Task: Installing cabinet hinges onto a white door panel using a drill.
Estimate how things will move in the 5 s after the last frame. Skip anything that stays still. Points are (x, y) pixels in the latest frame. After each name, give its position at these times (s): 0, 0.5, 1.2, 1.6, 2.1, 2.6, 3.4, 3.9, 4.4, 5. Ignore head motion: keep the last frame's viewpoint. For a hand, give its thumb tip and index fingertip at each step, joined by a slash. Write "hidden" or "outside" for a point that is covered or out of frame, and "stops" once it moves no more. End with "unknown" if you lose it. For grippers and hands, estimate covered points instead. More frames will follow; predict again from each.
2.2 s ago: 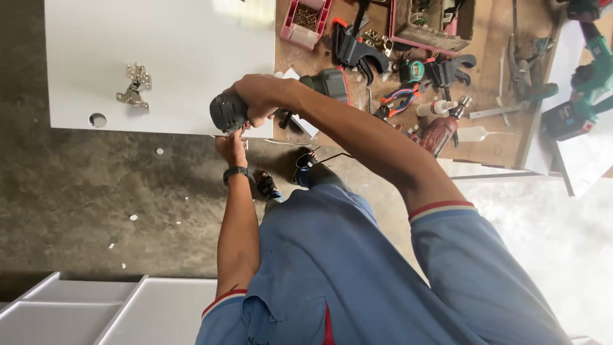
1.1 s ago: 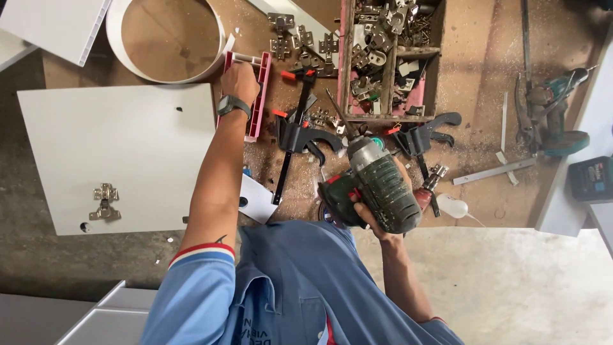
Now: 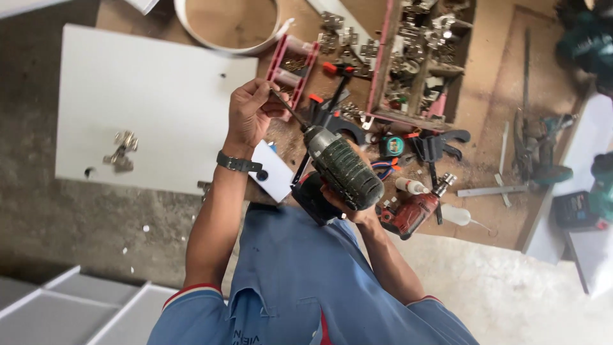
dark green cordless drill: (341, 171) (295, 183) (255, 175) (265, 169) (218, 168) (209, 171) (164, 125) (160, 113) stops
metal cabinet hinge: (122, 152) (122, 152) (188, 109) (119, 122) (152, 135) (150, 125) (152, 121) (155, 120) (147, 120) (144, 122)
small screw: (269, 89) (196, 117) (205, 82) (210, 81) (155, 92) (142, 99) (116, 118) hidden hidden hidden
left hand: (265, 83)/(275, 87) (186, 111)/(203, 116) (182, 109)/(198, 109) (118, 110)/(136, 112) (155, 129)/(155, 139) (158, 122)/(163, 127) (166, 120)/(170, 127) (170, 121)/(172, 128) (169, 121)/(172, 129) (166, 124)/(169, 130)
right hand: (325, 192)/(341, 158) (280, 205)/(281, 186) (236, 195)/(244, 174) (246, 191)/(251, 171) (203, 192)/(223, 144) (197, 193)/(208, 145) (168, 154)/(166, 113) (165, 137)/(160, 106) (167, 136)/(159, 104) (169, 134)/(165, 115)

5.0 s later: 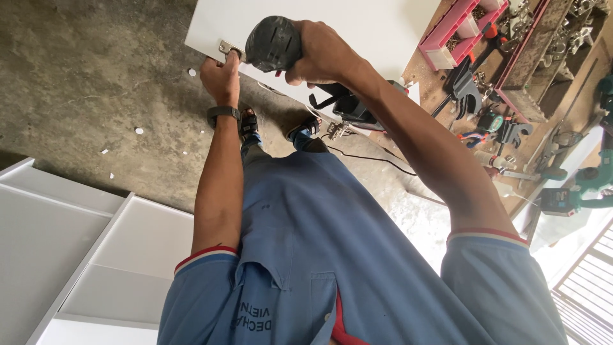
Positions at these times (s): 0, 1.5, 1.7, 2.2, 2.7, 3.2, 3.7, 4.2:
dark green cordless drill: (280, 48) (234, 87) (292, 125) (499, 183) (513, 189) (511, 156) (482, 134) (421, 142)
metal cabinet hinge: (230, 51) hidden hidden (208, 95) stops
small screw: hidden hidden hidden hidden hidden hidden (442, 29) (365, 64)
left hand: (231, 51)/(231, 60) (217, 62)/(218, 71) (190, 82)/(198, 87) (212, 54)/(190, 47) outside outside (440, 23)/(445, 22) (363, 54)/(361, 61)
right hand: (294, 79)/(286, 53) (262, 102)/(227, 63) (321, 141)/(290, 83) (475, 187)/(518, 170) (494, 193)/(532, 178) (492, 162)/(529, 138) (466, 149)/(500, 110) (404, 163)/(419, 136)

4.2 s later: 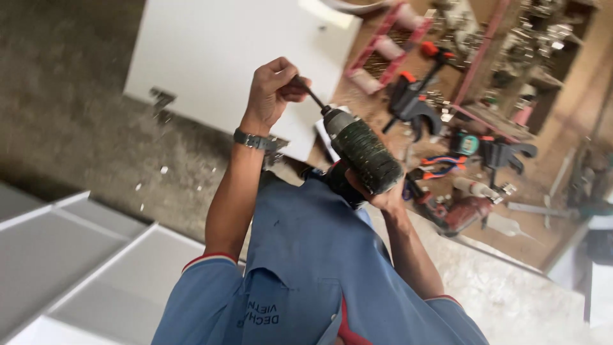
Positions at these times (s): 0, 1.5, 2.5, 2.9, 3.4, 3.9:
dark green cordless drill: (362, 153) (214, 57) (216, 66) (221, 70) (213, 74) (391, 130)
metal cabinet hinge: (162, 103) (219, 88) hidden hidden hidden (201, 116)
left hand: (289, 68)/(291, 75) (220, 88)/(221, 93) (226, 98)/(229, 103) (227, 100)/(231, 102) (231, 94)/(230, 91) (182, 102)/(186, 102)
right hand: (347, 177)/(358, 147) (226, 85)/(223, 65) (235, 91)/(217, 60) (240, 93)/(224, 61) (235, 97)/(213, 62) (370, 153)/(394, 129)

